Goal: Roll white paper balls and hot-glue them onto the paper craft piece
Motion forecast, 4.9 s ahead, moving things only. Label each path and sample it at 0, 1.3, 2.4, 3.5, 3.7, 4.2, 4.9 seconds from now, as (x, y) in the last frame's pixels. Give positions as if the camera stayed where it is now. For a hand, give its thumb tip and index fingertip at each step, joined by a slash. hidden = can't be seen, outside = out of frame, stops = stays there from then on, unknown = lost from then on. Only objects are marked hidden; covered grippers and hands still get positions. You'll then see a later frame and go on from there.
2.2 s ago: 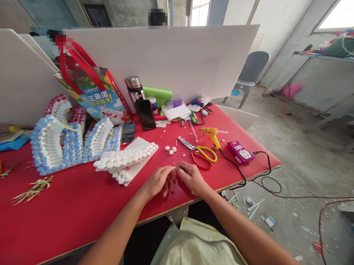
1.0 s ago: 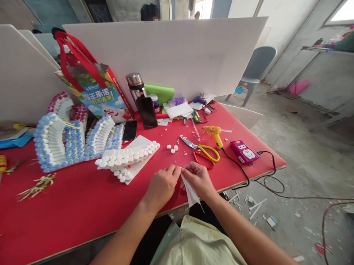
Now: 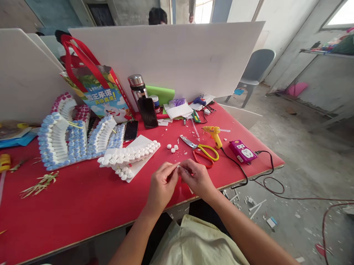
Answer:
white tissue paper piece: (180, 169) (188, 187) (188, 176) (175, 149) (176, 147) (176, 147) (176, 142)
left hand: (178, 170)/(183, 166) (171, 171)/(177, 160) (172, 162)/(175, 161) (165, 141)/(168, 135) (166, 140)/(169, 134) (167, 140)/(170, 137) (166, 138)/(167, 139)
right hand: (181, 169)/(180, 172) (178, 164)/(180, 169) (183, 155)/(177, 157) (166, 137)/(169, 142) (168, 136)/(169, 140) (168, 138)/(170, 141) (171, 133)/(171, 139)

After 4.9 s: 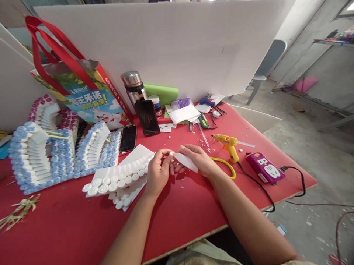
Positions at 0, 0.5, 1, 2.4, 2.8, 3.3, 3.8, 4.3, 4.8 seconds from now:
white tissue paper piece: (184, 160) (181, 161) (179, 157) (180, 156) (179, 158) (180, 161) (177, 156) (175, 157) (178, 156)
right hand: (179, 149)/(178, 155) (177, 156)/(175, 157) (175, 158)/(177, 160) (177, 157)/(179, 159) (177, 156)/(176, 159) (177, 156)/(172, 160) (176, 157)/(178, 161) (177, 159)/(175, 162) (178, 157)/(178, 161)

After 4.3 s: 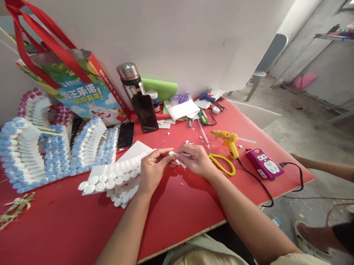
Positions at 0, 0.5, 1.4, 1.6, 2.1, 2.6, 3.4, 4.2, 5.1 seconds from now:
white tissue paper piece: (174, 153) (177, 152) (175, 154) (183, 156) (177, 154) (176, 152) (174, 154) (177, 156) (174, 156)
right hand: (176, 155)/(175, 159) (177, 153)/(178, 157) (178, 154)/(176, 157) (185, 141)/(174, 152) (178, 151)/(176, 161) (176, 152)/(175, 159) (177, 156)/(174, 160) stops

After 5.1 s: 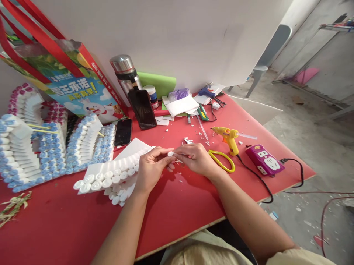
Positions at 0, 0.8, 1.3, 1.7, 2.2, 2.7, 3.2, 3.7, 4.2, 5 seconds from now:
white tissue paper piece: (171, 154) (180, 155) (176, 152) (173, 150) (180, 154) (171, 151) (171, 151) (171, 152) (180, 158) (183, 178)
left hand: (176, 157)/(174, 150) (172, 152)/(176, 149) (171, 151)/(174, 149) (169, 150)/(171, 149) (172, 153)/(176, 150) (170, 151)/(172, 149) (173, 153)/(171, 152) (174, 154)/(173, 150) (183, 161)/(184, 155) (191, 184)/(185, 175)
right hand: (176, 155)/(173, 159) (179, 142)/(172, 154) (175, 154)/(166, 149) (174, 151)/(168, 141) (179, 142)/(171, 151) (175, 151)/(174, 158) (175, 152)/(172, 155) (177, 153)/(172, 156) (184, 159)/(181, 165) (192, 183)/(187, 183)

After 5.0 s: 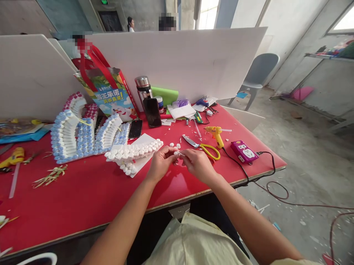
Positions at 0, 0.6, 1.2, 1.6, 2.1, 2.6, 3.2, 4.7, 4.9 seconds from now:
left hand: (181, 154)/(179, 152) (181, 154)/(180, 153) (180, 153)/(179, 153) (180, 152)/(176, 152) (178, 152)/(177, 151) (180, 156)/(178, 155) (174, 148)/(175, 149) stops
right hand: (183, 156)/(180, 158) (182, 148)/(183, 154) (181, 154)/(182, 155) (180, 153)/(180, 154) (180, 153)/(177, 154) (181, 155)/(178, 157) (184, 145)/(182, 145) (185, 146)/(186, 146) (188, 146)/(188, 144)

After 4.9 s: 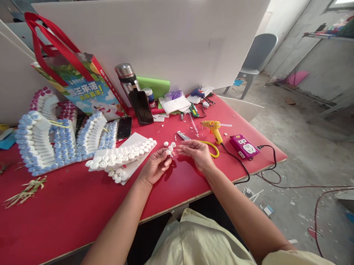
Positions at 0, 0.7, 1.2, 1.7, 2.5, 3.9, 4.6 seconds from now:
white tissue paper piece: (170, 151) (170, 151) (170, 151) (172, 142) (171, 144) stops
yellow hot glue gun: (213, 127) (213, 127) (213, 127) (213, 127) (213, 127) (198, 142) (194, 146)
left hand: (168, 153)/(170, 152) (168, 153)/(170, 152) (169, 153)/(170, 153) (170, 145)/(171, 145) stops
right hand: (183, 147)/(183, 144) (186, 145)/(187, 140) (185, 145)/(185, 140) (186, 144)/(185, 138) (182, 145)/(184, 146) (194, 148)/(197, 158) (189, 152)/(200, 160)

